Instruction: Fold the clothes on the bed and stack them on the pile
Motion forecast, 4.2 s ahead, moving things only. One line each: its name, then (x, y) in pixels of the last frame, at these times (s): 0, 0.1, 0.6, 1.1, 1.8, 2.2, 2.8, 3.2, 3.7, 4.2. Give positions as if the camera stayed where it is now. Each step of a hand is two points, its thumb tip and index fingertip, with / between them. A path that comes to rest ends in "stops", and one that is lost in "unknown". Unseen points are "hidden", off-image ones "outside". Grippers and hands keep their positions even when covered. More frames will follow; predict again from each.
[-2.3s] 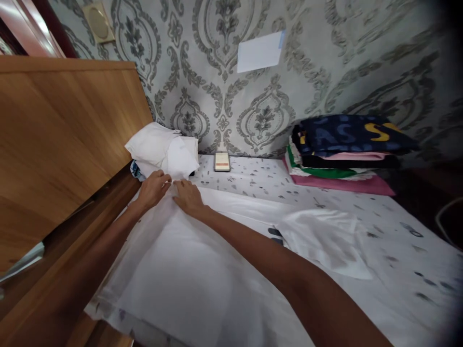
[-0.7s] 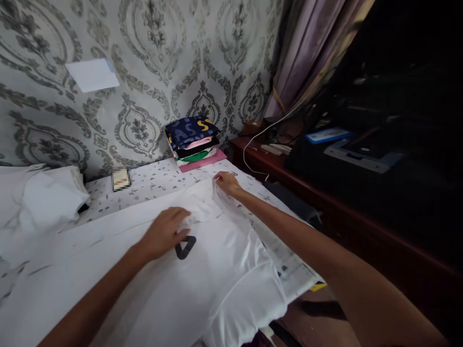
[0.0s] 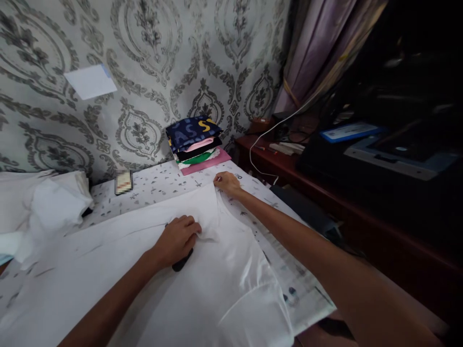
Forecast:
white T-shirt with dark logo: (156, 275) (156, 280) (165, 284) (152, 287) (147, 292) (142, 290) (154, 281) (148, 285) (159, 281) (150, 287)
left hand: (192, 234)/(200, 236) (197, 232)/(202, 230) (134, 234)/(139, 225) (66, 256)/(78, 252) (43, 261)/(56, 252) (87, 243)/(94, 233) (172, 235)/(184, 236) (177, 237)/(185, 239) (138, 227)/(136, 215) (67, 246)/(58, 239)
right hand: (218, 182)/(214, 182) (218, 180)/(213, 179) (192, 208)/(191, 199) (167, 220)/(164, 225) (159, 231)/(153, 232) (196, 224)/(192, 222) (212, 186)/(212, 187) (213, 187)/(211, 182) (183, 209)/(185, 198) (173, 214)/(173, 206)

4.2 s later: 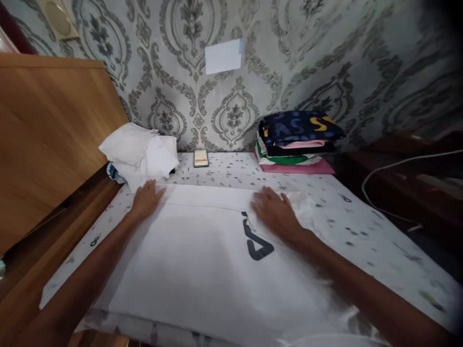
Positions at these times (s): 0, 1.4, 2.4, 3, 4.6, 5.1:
white T-shirt with dark logo: (217, 258) (212, 251) (213, 248) (241, 262) (218, 234) (224, 228)
left hand: (162, 191)/(155, 183) (240, 218)/(245, 222) unknown
right hand: (254, 205)/(252, 198) (286, 242)/(280, 235) outside outside (369, 221)/(348, 229) (380, 286)/(382, 298)

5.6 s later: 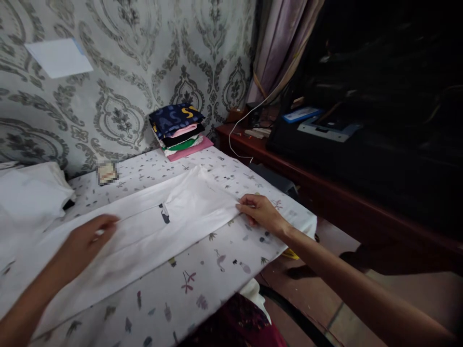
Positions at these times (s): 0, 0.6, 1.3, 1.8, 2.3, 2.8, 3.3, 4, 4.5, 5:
white T-shirt with dark logo: (141, 231) (152, 222) (159, 220) (155, 218) (156, 216) (143, 226) (139, 234) (132, 236) (137, 234) (143, 230)
left hand: (132, 217)/(135, 215) (192, 183)/(187, 185) (192, 186)/(189, 188) (195, 170)/(200, 167) (203, 171)/(205, 166) (183, 234)/(186, 218) (38, 295)/(35, 291) outside (67, 280)/(62, 260) (36, 293)/(29, 278)
right hand: (234, 205)/(240, 209) (239, 203)/(241, 208) (244, 209)/(237, 197) (241, 189)/(233, 187) (215, 170)/(207, 169) (223, 208)/(213, 203) (169, 203)/(162, 200) (165, 200)/(167, 202) (162, 202)/(162, 197) (163, 202)/(161, 199)

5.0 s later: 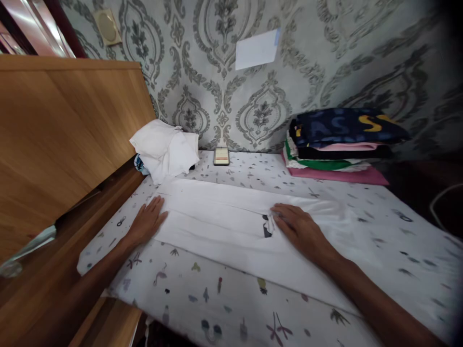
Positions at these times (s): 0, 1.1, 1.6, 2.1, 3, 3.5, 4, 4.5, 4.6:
white T-shirt with dark logo: (239, 227) (241, 225) (241, 223) (263, 232) (280, 240) (281, 241) (283, 242) (284, 237) (283, 237)
left hand: (165, 213)/(163, 200) (158, 192)/(150, 197) (169, 183)/(163, 181) (229, 179)/(226, 176) (257, 188)/(255, 190) (261, 189)/(258, 189) (265, 187)/(259, 190) (256, 197)/(256, 193) (253, 208)/(253, 200)
right hand: (276, 217)/(269, 211) (132, 240)/(140, 224) (142, 225)/(144, 223) (217, 248)/(217, 236) (264, 263)/(255, 249) (267, 264)/(259, 250) (271, 268)/(262, 253) (275, 273)/(263, 250) (279, 273)/(269, 251)

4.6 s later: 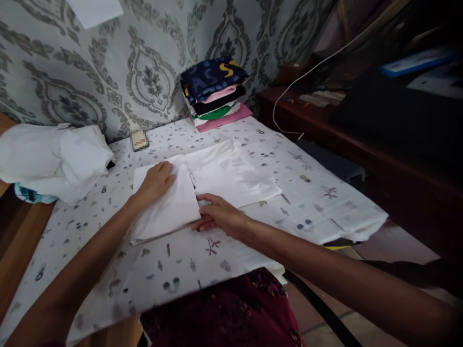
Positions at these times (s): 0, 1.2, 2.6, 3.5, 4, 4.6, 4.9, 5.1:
white T-shirt with dark logo: (199, 185) (194, 191) (203, 189) (203, 193) (192, 193) (211, 186) (220, 183) (225, 181)
left hand: (174, 175)/(174, 169) (140, 260)/(154, 236) (143, 170)/(146, 167) (127, 177)/(128, 175) (140, 198)/(131, 204) (199, 140)/(197, 144) (235, 160)/(231, 150) (246, 155)/(237, 146)
right hand: (198, 212)/(191, 201) (179, 220)/(177, 225) (170, 175)/(173, 163) (170, 176)/(173, 164) (195, 142)/(183, 144) (216, 141)/(194, 142) (245, 135)/(216, 137) (251, 133)/(224, 135)

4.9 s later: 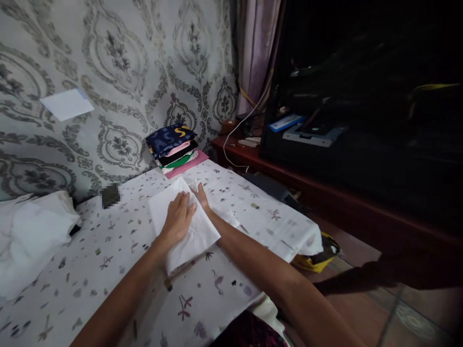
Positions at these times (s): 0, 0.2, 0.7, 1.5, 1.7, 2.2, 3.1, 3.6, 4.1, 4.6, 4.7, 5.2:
white T-shirt with dark logo: (187, 226) (191, 223) (196, 222) (195, 227) (195, 225) (195, 223) (189, 221) (196, 220) (170, 244) (174, 243) (173, 236) (176, 149)
left hand: (193, 203)/(191, 194) (201, 197)/(196, 189) (209, 196)/(200, 188) (191, 203)/(194, 202) (164, 197)/(163, 197) (166, 195)/(161, 197) (191, 288)/(195, 276) (177, 242)/(177, 243) (129, 248)/(130, 247) (142, 254)/(140, 249) (142, 249)/(138, 243) (145, 145)/(142, 139)
right hand: (200, 180)/(178, 184) (205, 177)/(185, 181) (210, 172)/(192, 177) (185, 187)/(181, 183) (188, 193)/(187, 186) (186, 194)/(186, 187) (185, 195)/(184, 189) (191, 188)/(186, 181) (201, 203)/(205, 201) (170, 200)/(175, 197) (173, 198)/(176, 197) (190, 119)/(189, 122)

